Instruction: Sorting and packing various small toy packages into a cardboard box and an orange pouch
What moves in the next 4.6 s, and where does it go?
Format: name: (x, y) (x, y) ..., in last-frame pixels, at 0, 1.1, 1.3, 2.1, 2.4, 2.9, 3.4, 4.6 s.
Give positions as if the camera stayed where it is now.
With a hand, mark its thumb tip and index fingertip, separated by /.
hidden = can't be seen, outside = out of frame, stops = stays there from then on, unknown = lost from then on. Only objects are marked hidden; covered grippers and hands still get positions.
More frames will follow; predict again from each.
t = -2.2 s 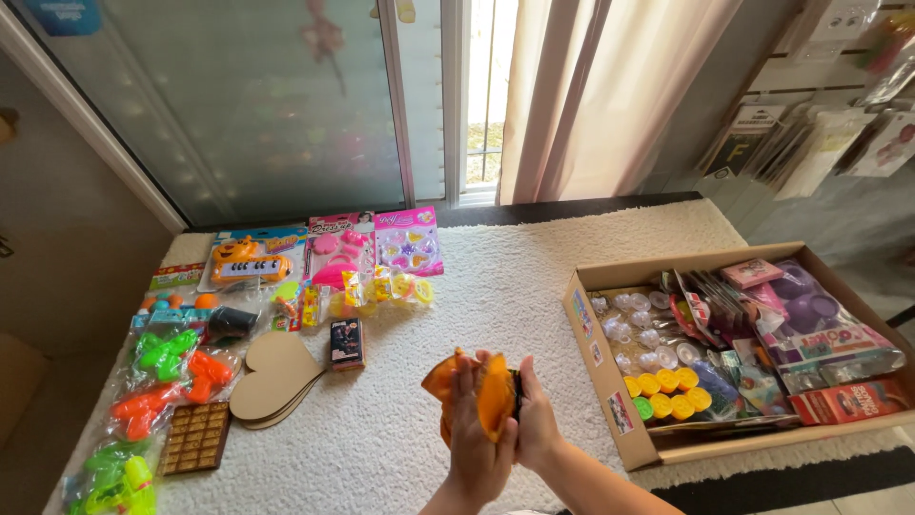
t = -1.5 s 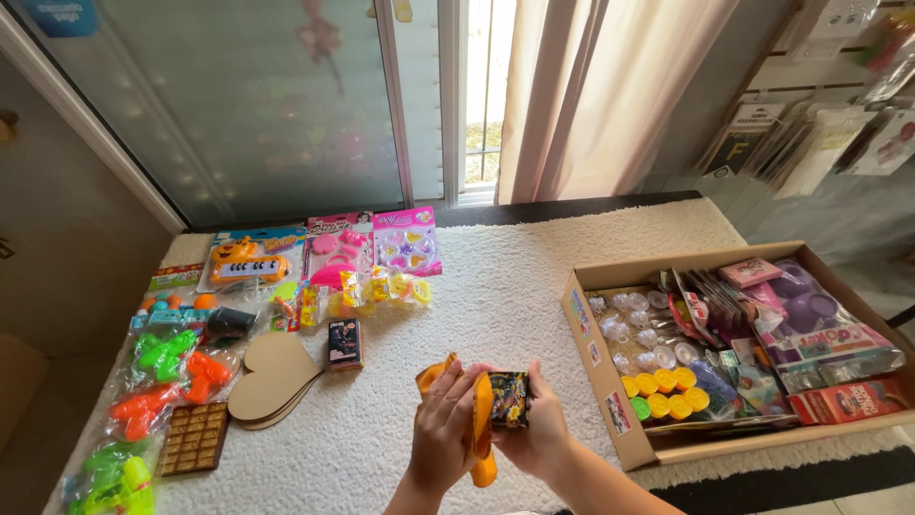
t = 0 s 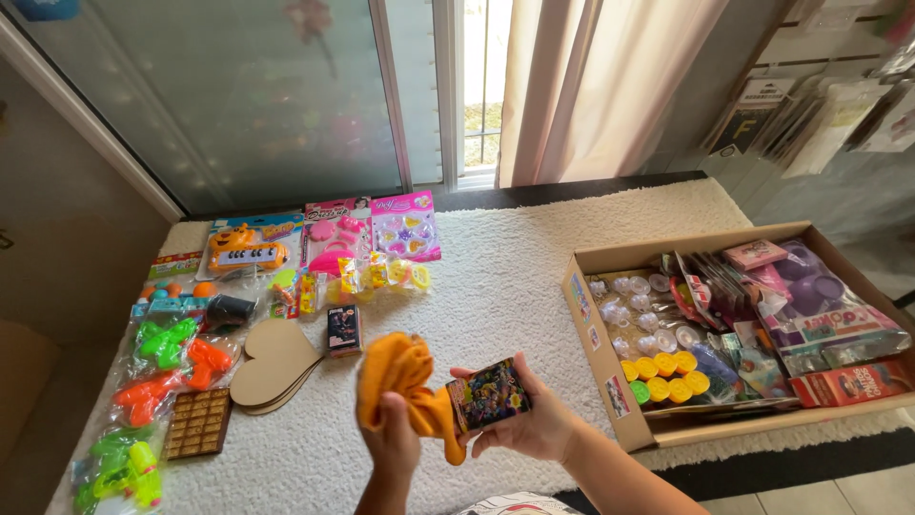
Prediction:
orange cloth: (405, 386) (455, 399) (471, 424) (456, 405) (447, 411) (457, 429) (457, 425) (474, 459)
black illustrated card box: (489, 396) hidden hidden (489, 408) (472, 420) (480, 415) (488, 418) (416, 376)
left hand: (396, 396)/(394, 350) (514, 408)/(498, 355) (506, 402)/(490, 402) (460, 396)/(467, 381) (453, 397)/(478, 396) (462, 406)/(490, 397) (456, 403)/(474, 409) (426, 407)/(396, 378)
right hand: (519, 351)/(450, 373) (517, 369)/(464, 387) (497, 399)/(455, 427) (498, 387)/(461, 401) (473, 442)/(459, 385) (466, 462)/(472, 389) (493, 431)/(488, 380) (527, 370)/(475, 403)

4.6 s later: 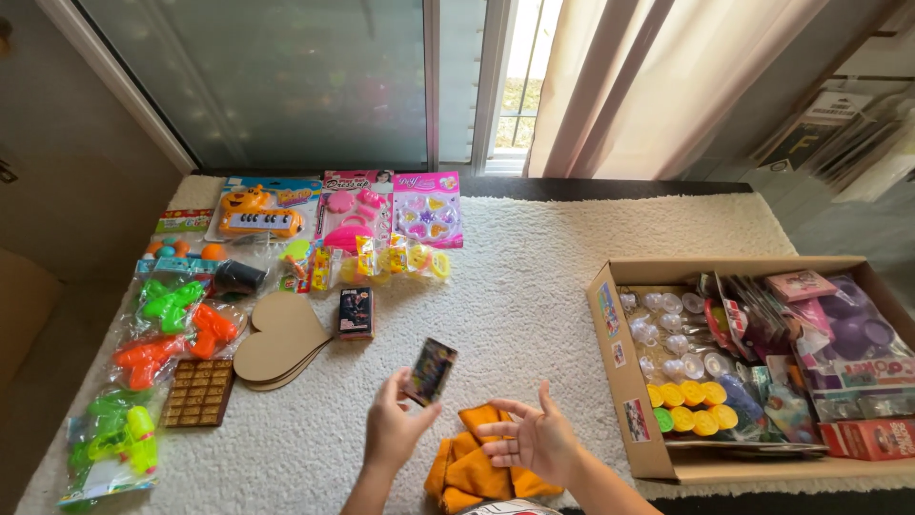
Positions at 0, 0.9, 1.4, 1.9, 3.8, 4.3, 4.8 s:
orange cloth: (475, 463) (475, 463) (475, 463) (496, 452) hidden (595, 347) (609, 420)
black illustrated card box: (430, 372) (357, 306) stops
pink card box: (799, 286) (799, 286) (799, 286) (799, 286) (811, 283) (624, 399) (582, 426)
left hand: (439, 405)/(409, 370) (376, 329)/(338, 319) (402, 382)/(372, 379) (465, 454)/(444, 447) unknown
right hand: (548, 381)/(489, 407) (581, 400)/(525, 421) (585, 402)/(527, 420) (596, 417)/(567, 428) (784, 295)/(790, 293) (619, 423)/(595, 389) (540, 463)/(551, 482)

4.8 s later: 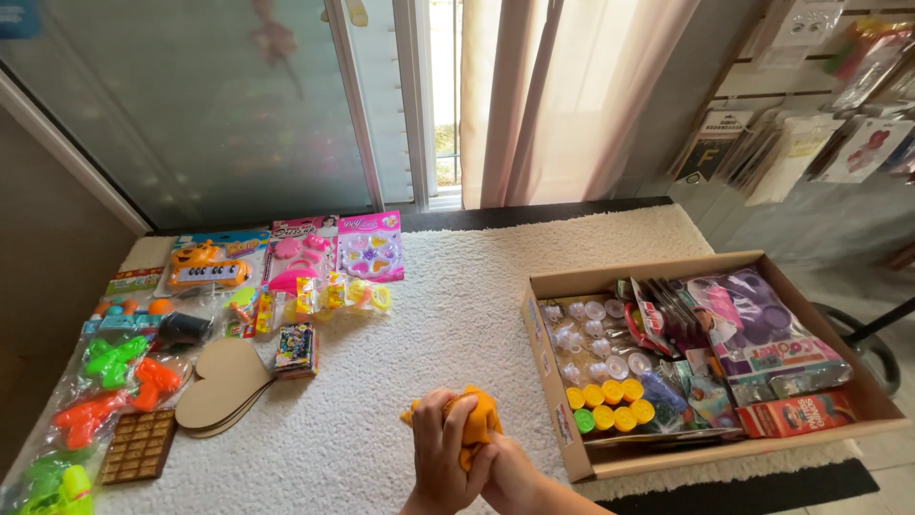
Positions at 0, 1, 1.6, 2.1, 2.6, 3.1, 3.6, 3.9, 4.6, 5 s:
orange cloth: (472, 421) (399, 458) (392, 452) (363, 447) (368, 475) (376, 469) (377, 469) (380, 478) (390, 471) (414, 480)
pink card box: (483, 438) (412, 501) (406, 490) (400, 480) (422, 480) (428, 456) (402, 459) (401, 479) (415, 471) (442, 434)
left hand: (492, 445)/(473, 401) (394, 427)/(395, 438) (390, 429)/(394, 435) (358, 419)/(365, 432) (395, 450)/(402, 465) (386, 440)/(404, 430) (389, 445)/(433, 417) (392, 441)/(417, 442) (401, 430)/(409, 459) (424, 448)/(407, 428)
right hand: (465, 484)/(476, 503) (415, 449)/(390, 450) (389, 466)/(381, 483) (398, 472)/(393, 465) (418, 455)/(408, 462) (431, 430)/(430, 415) (414, 448)/(424, 398) outside/(402, 426) (419, 508)/(417, 422) (441, 468)/(454, 393)

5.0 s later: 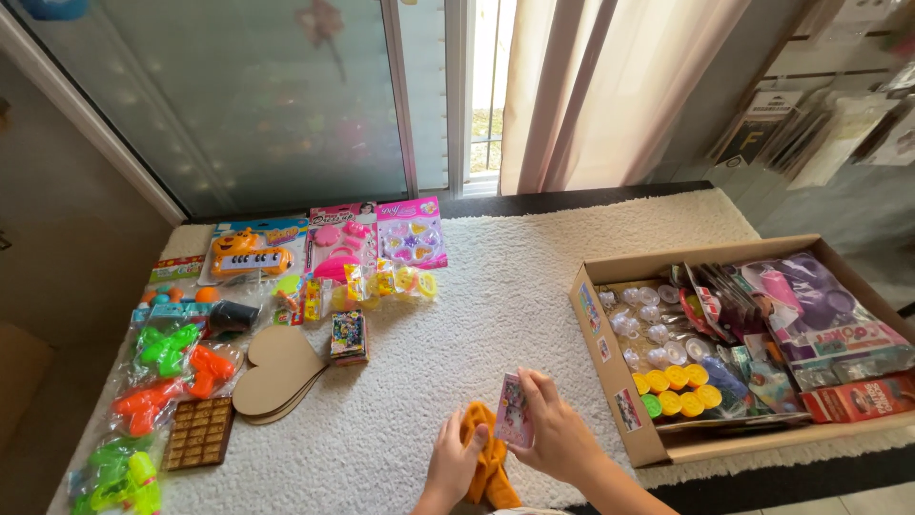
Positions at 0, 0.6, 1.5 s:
orange cloth: (486, 455) (443, 430) (443, 430)
pink card box: (515, 411) (474, 430) (340, 328)
left hand: (485, 425)/(462, 405) (496, 467)/(484, 436) (360, 345)/(328, 347)
right hand: (508, 444)/(520, 370) (486, 455)/(473, 398) (514, 454)/(532, 385)

